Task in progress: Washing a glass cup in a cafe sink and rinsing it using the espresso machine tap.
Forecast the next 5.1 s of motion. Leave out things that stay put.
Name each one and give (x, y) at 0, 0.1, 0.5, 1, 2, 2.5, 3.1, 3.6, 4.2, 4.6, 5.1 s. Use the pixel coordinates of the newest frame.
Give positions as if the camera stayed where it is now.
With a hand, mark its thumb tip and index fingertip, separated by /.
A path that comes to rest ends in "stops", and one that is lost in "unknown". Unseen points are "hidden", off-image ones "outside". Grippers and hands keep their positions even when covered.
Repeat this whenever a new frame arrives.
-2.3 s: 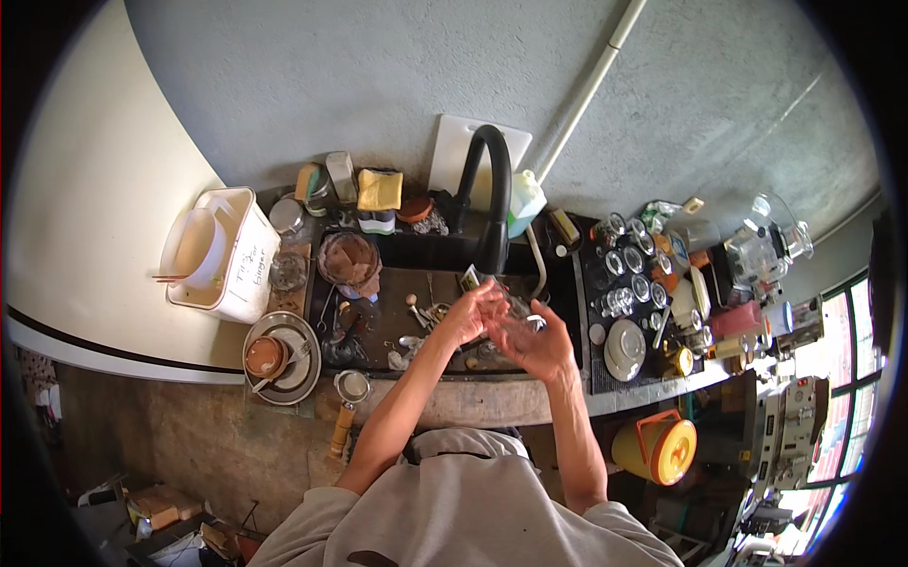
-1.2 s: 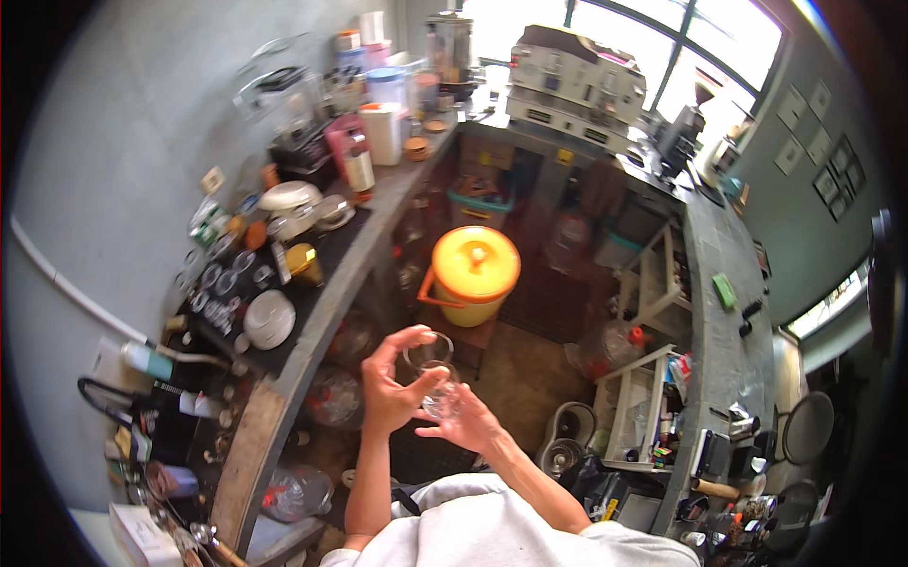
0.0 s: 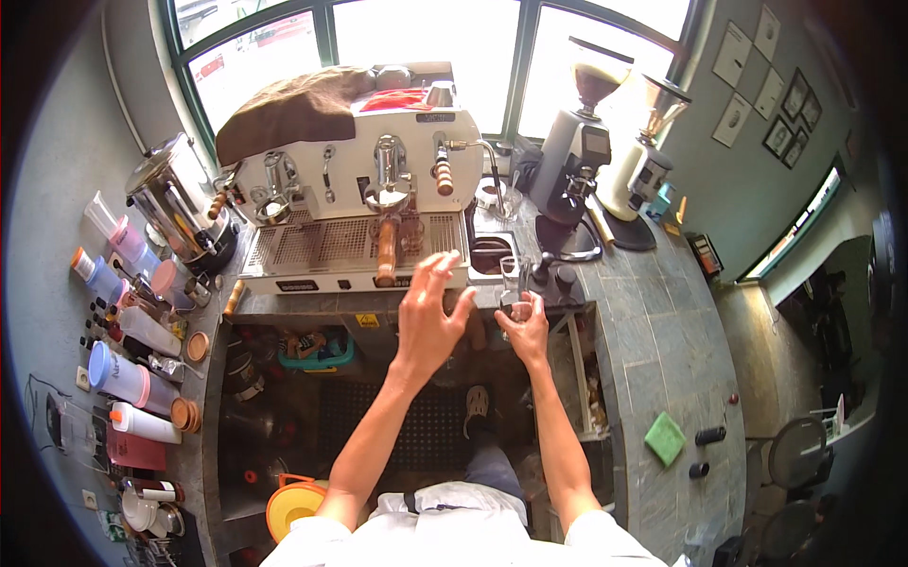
clear glass carafe cup: (514, 291) (511, 270) (495, 252) (506, 246) (506, 251) (495, 253) (498, 252) (506, 247) (493, 251) (505, 245) (493, 251)
left hand: (469, 292)/(456, 254) (459, 260)/(445, 224) (439, 197)/(429, 173) (494, 230)/(479, 214) (494, 239)/(485, 224) (480, 242)/(471, 228) (481, 245)/(472, 229) (488, 246)/(479, 226) (478, 247)/(468, 229) (490, 246)/(480, 225) (478, 249)/(466, 231)
right hand: (497, 314)/(523, 296) (494, 295)/(519, 277) (486, 270)/(503, 244) (489, 264)/(511, 242) (490, 267)/(513, 247) (484, 270)/(505, 246) (487, 268)/(506, 248) (492, 272)/(512, 248) (484, 268)/(503, 245) (493, 271)/(514, 247) (483, 268)/(501, 245)

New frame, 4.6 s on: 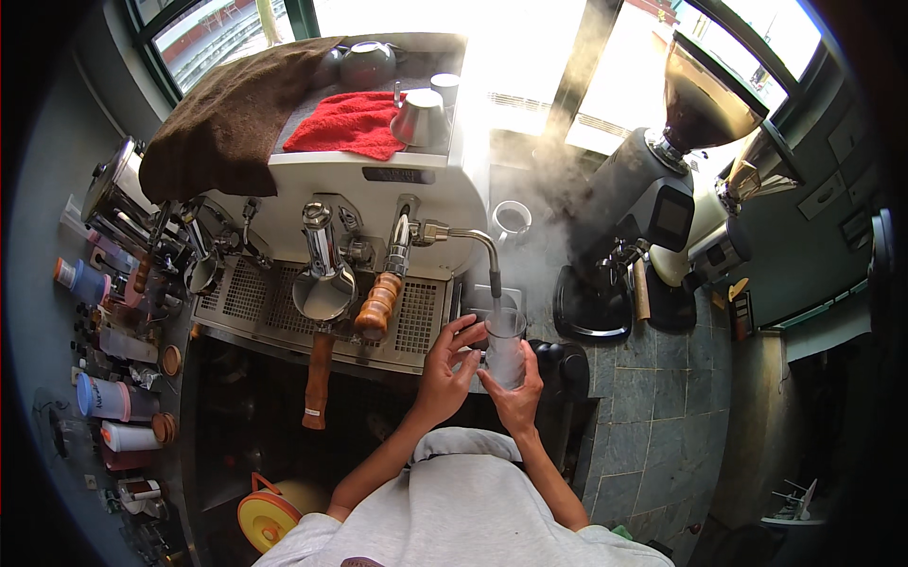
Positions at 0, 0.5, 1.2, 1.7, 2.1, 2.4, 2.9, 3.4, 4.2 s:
clear glass carafe cup: (504, 347) (489, 341) (500, 338) (500, 345) (500, 334) (487, 337) (508, 341) (489, 336) (496, 334)
left hand: (478, 355)/(474, 319) (465, 347)/(456, 314) (477, 343)/(470, 308) (473, 358)/(467, 321) (476, 340)/(471, 305) (462, 349)/(455, 316) (485, 351)/(481, 315) (465, 347)/(455, 312) (471, 342)/(464, 306)
right hand: (479, 373)/(518, 341) (468, 366)/(503, 331) (480, 360)/(512, 329) (476, 371)/(511, 338) (478, 355)/(512, 325) (467, 365)/(499, 330) (483, 363)/(518, 334) (469, 363)/(501, 330) (474, 358)/(506, 328)

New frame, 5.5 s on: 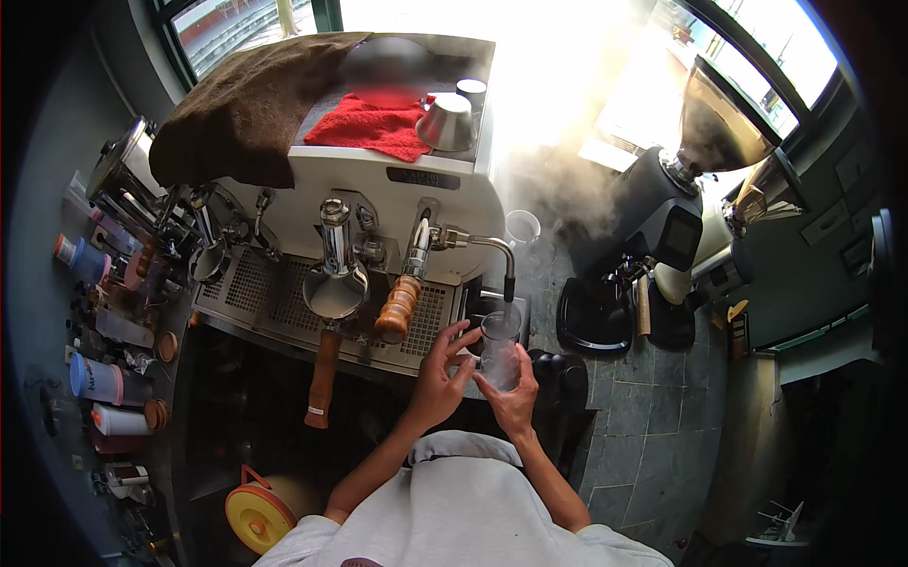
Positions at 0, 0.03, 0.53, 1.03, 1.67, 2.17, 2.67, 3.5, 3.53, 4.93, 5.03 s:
clear glass carafe cup: (499, 352) (500, 352) (510, 344) (495, 350) (509, 346) (502, 349) (503, 360) (505, 377) (506, 378) (519, 358) (521, 372)
ribbed wooden steam lever: (397, 308) (397, 308) (397, 308) (401, 307) (401, 306) (401, 306) (400, 308) (403, 329) stops
left hand: (473, 361)/(467, 324) (474, 363)/(469, 326) (411, 359)/(356, 318) (403, 352)/(376, 313) (406, 343)/(380, 315) (404, 346)/(380, 314) (401, 345)/(381, 316) (505, 395)/(487, 369) (509, 396)/(491, 369) (526, 388)/(508, 357) (518, 391)/(503, 364)

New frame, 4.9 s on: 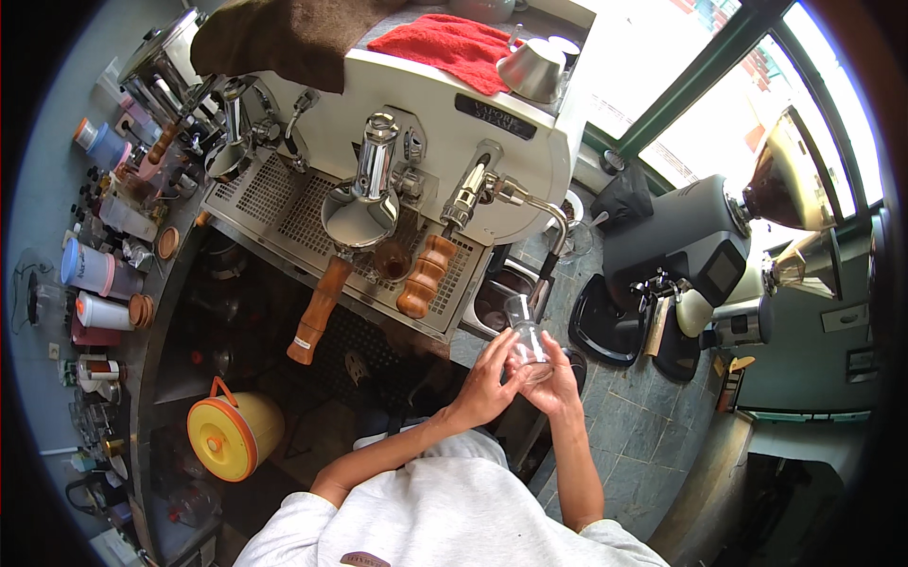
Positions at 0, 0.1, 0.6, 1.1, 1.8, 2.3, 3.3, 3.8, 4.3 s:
clear glass carafe cup: (526, 340) (524, 355) (369, 439) (215, 547) (157, 566) (131, 544) (114, 507) (111, 502) (116, 507)
left hand: (525, 374)/(516, 336) (516, 374)/(509, 342) (380, 448)/(360, 427) (206, 551)/(198, 552) (146, 564)/(144, 557) (115, 530)/(119, 526) (111, 507)/(105, 498) (109, 502)/(106, 494) (115, 501)/(113, 498)
right hand: (549, 335)/(519, 339) (539, 349)/(513, 347) (372, 475)/(364, 426) (218, 525)/(223, 541) (146, 552)/outside (125, 543)/(130, 542) (110, 495)/(110, 500) (106, 491)/(108, 497) (99, 494)/(104, 497)

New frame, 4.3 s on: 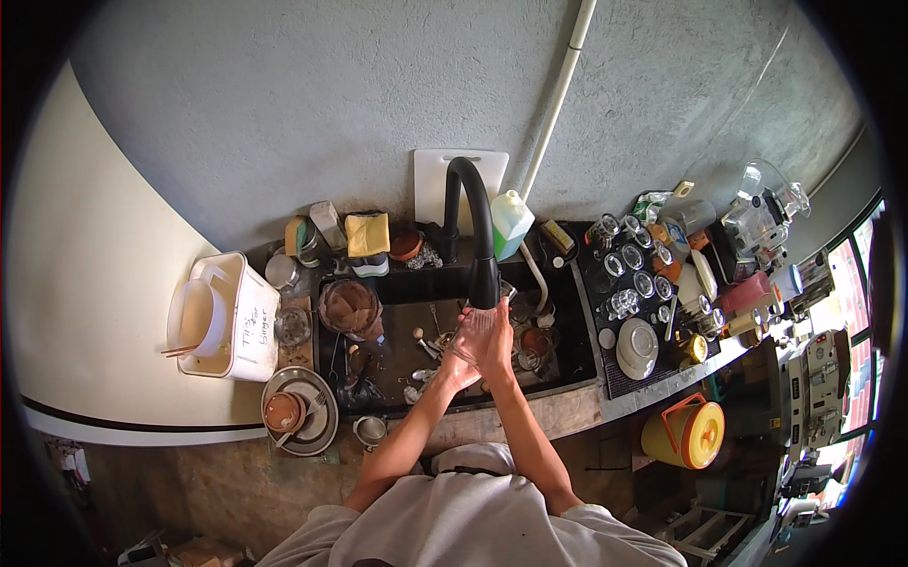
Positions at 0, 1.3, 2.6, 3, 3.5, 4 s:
left hand: (465, 326)/(481, 324) (501, 327)/(491, 316) (505, 338)/(498, 321) (505, 337)/(499, 321) (503, 332)/(495, 318) (440, 324)/(444, 333)
right hand: (509, 300)/(477, 304) (488, 341)/(462, 347) (497, 337)/(477, 335) (485, 333)/(464, 340) (481, 337)/(460, 346) (479, 320)/(485, 312)

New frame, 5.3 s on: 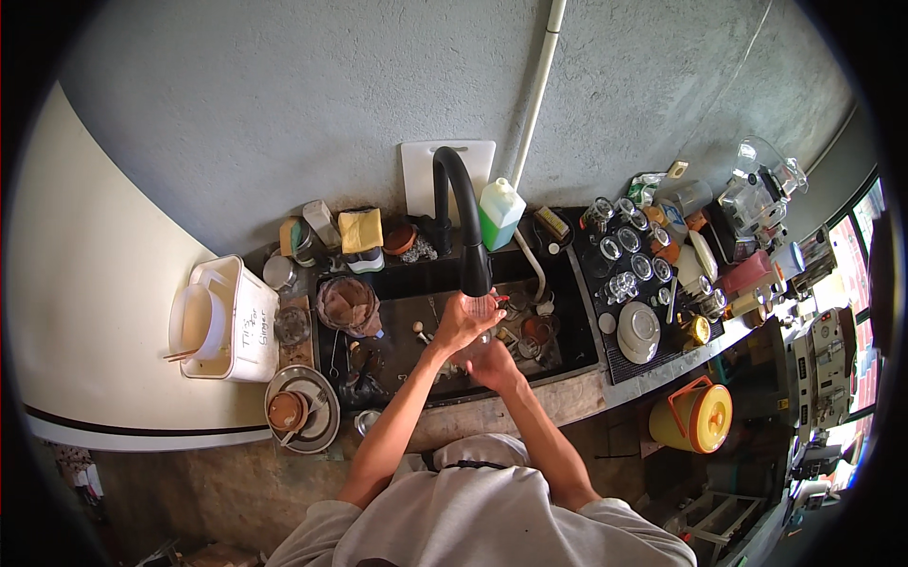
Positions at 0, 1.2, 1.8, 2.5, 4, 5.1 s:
left hand: (501, 313)/(492, 295) (452, 297)/(450, 289) (444, 313)/(447, 326) (486, 304)/(495, 303) (434, 279)/(431, 272) (435, 325)/(437, 338)
right hand: (481, 331)/(460, 334) (493, 317)/(479, 323) (457, 314)/(465, 302) (489, 351)/(467, 358) (497, 319)/(476, 328) (480, 310)/(469, 299)

